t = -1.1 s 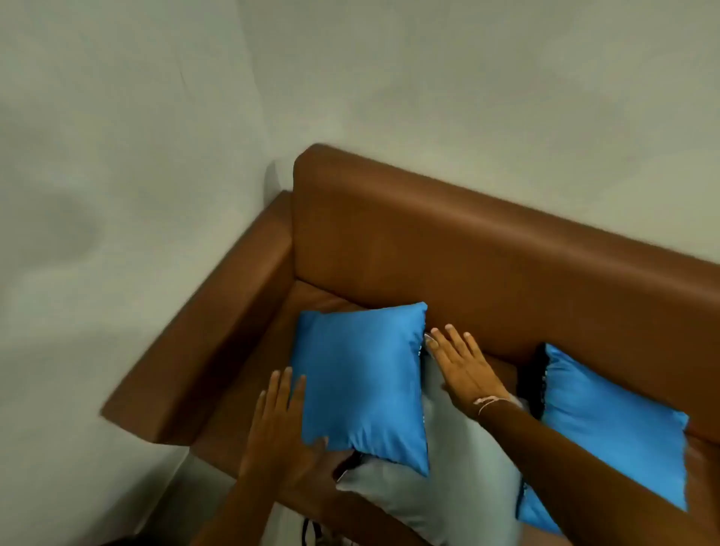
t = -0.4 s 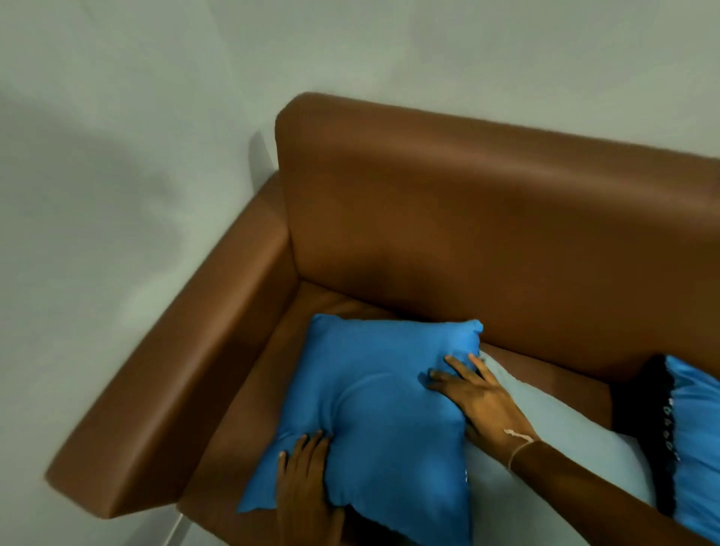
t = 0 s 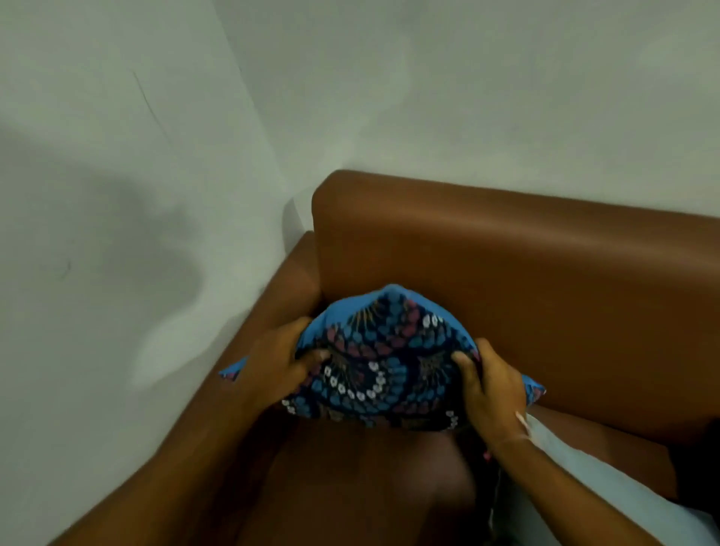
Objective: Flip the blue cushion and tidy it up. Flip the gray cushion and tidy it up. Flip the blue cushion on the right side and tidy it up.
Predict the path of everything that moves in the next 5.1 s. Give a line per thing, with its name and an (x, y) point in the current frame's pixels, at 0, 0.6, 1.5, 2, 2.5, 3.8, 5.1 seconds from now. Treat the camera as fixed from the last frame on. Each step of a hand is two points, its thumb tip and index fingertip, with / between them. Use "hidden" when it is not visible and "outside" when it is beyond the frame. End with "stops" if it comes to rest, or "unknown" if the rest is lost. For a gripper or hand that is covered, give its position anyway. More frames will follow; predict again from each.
blue cushion with fan-patterned front: (382, 360) (372, 315) (332, 290) stops
gray cushion with cream floral front: (596, 495) (596, 495) outside outside outside (706, 428) (706, 428)
left hand: (324, 350)/(322, 327) (316, 271)/(317, 253) outside outside outside/(570, 509) outside outside
right hand: (455, 349)/(464, 365) (416, 280)/(429, 291) outside outside outside outside outside

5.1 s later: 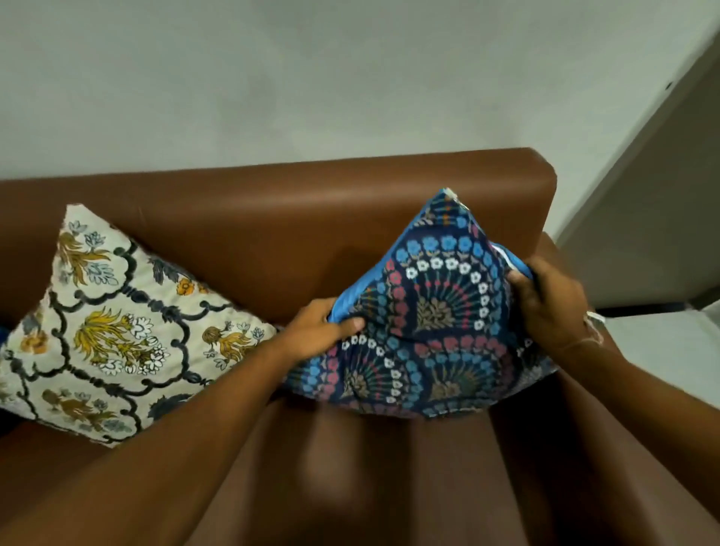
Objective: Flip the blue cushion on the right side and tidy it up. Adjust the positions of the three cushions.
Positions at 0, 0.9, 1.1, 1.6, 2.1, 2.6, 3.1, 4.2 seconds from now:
blue cushion with fan-patterned front: (428, 321) (451, 312) (451, 312) (451, 312) (451, 312) (451, 312) (451, 312) (436, 317)
left hand: (361, 323)/(364, 312) (83, 232)/(60, 175) outside outside outside outside (76, 378)/(28, 322) (387, 372)/(348, 297)
right hand: (512, 270)/(523, 282) (299, 176)/(326, 151) (12, 206)/(60, 166) outside outside (95, 277)/(174, 227) (205, 347)/(233, 322) (490, 363)/(513, 284)

